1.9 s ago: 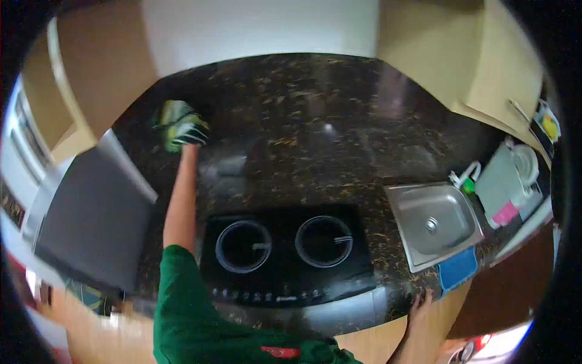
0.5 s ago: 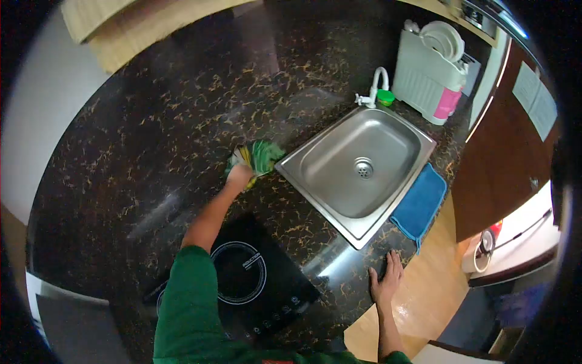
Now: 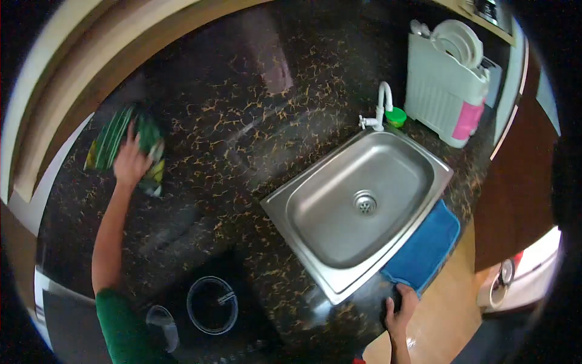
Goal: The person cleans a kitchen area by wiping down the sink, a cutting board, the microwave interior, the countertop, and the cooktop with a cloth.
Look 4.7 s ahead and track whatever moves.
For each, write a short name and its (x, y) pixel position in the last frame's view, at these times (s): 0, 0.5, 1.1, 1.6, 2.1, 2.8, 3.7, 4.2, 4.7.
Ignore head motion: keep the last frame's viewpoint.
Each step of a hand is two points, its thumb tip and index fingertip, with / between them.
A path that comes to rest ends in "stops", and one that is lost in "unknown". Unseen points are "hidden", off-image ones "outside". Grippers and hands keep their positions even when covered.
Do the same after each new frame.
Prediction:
green and yellow striped cloth: (125, 150) (294, 78) (292, 55) (300, 156) (94, 209) (180, 217) (93, 216) (219, 237) (132, 300)
left hand: (153, 147)/(140, 121) (291, 100)/(300, 81) (313, 56)/(302, 50) (296, 167)/(298, 162) (105, 210)/(87, 192) (168, 179)/(155, 176) (103, 209)/(97, 201) (214, 250)/(222, 241) (135, 306)/(133, 297)
right hand: (387, 302)/(398, 289) (394, 293)/(405, 279) (392, 293)/(404, 278) (391, 294)/(404, 279) (382, 307)/(400, 291) (377, 302)/(398, 288) (377, 301)/(399, 286) (379, 311)/(394, 296) (326, 353)/(347, 348)

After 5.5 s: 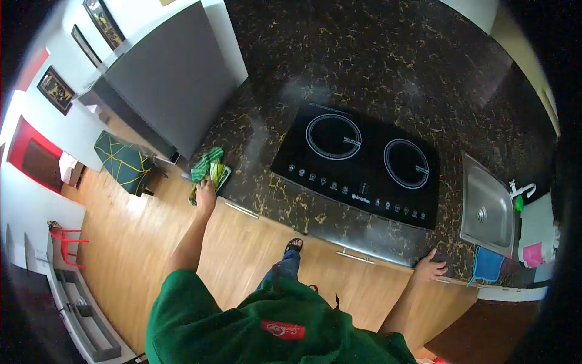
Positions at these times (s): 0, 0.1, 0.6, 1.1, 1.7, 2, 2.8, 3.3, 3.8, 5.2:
green and yellow striped cloth: (209, 172) (209, 184) (250, 98) (270, 131) (353, 250) (426, 206) (292, 142) (431, 206) (319, 161) (426, 207)
left hand: (211, 183)/(209, 177) (205, 198)/(204, 196) (252, 90)/(254, 82) (264, 149)/(272, 145) (343, 245)/(352, 235) (292, 187)/(300, 192) (222, 188)/(227, 190) (224, 203)/(229, 206) (224, 193)/(230, 196) (226, 176)/(228, 181)
right hand: (435, 250)/(447, 262) (435, 250)/(447, 262) (436, 250)/(448, 261) (435, 251)/(447, 262) (357, 248)/(369, 235) (410, 211)/(430, 199) (286, 159)/(281, 146) (433, 213)/(439, 200) (296, 178)/(299, 163) (408, 209)/(424, 197)

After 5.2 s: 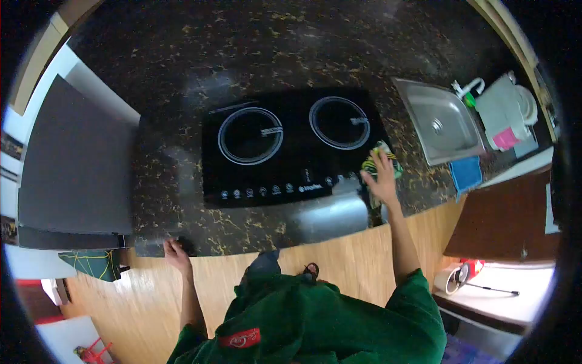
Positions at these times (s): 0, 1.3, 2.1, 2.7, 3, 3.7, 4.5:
green and yellow striped cloth: (382, 162) (282, 103) (174, 186) (248, 12) (220, 82) (145, 163) (421, 181)
left hand: (171, 240)/(176, 241) (171, 233)/(176, 242) (145, 176)/(156, 166) (264, 20)/(258, 12) (217, 81)/(219, 76) (150, 175)/(147, 166) (431, 154)/(421, 151)
right hand: (364, 173)/(375, 152) (273, 104)/(277, 91) (241, 166)/(224, 131) (392, 200)/(407, 198) (392, 200)/(405, 198) (391, 203)/(408, 201) (439, 295)/(445, 291)

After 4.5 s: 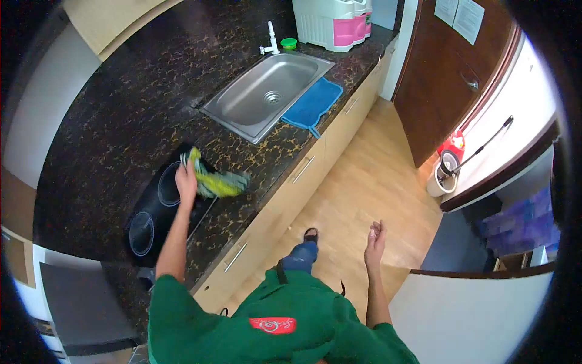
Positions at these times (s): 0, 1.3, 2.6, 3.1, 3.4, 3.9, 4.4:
green and yellow striped cloth: (214, 178) (328, 220) (358, 59) (439, 128) (441, 118) (481, 126) (486, 123)
brown wooden door with lever handle: (450, 73) (450, 73) (450, 73) (463, 58) (463, 53) (437, 42) (437, 42)
left hand: (190, 160)/(192, 162) (322, 219)/(321, 219) (362, 57)/(360, 54) (439, 128)/(436, 131) (435, 123)/(434, 123) (475, 125)/(474, 125) (478, 128)/(478, 129)
right hand: (372, 232)/(382, 221) (397, 184)/(396, 181) (449, 150)/(450, 149) (474, 103)/(483, 106) (476, 100)/(481, 98) (476, 130)/(473, 127) (487, 127)/(486, 127)

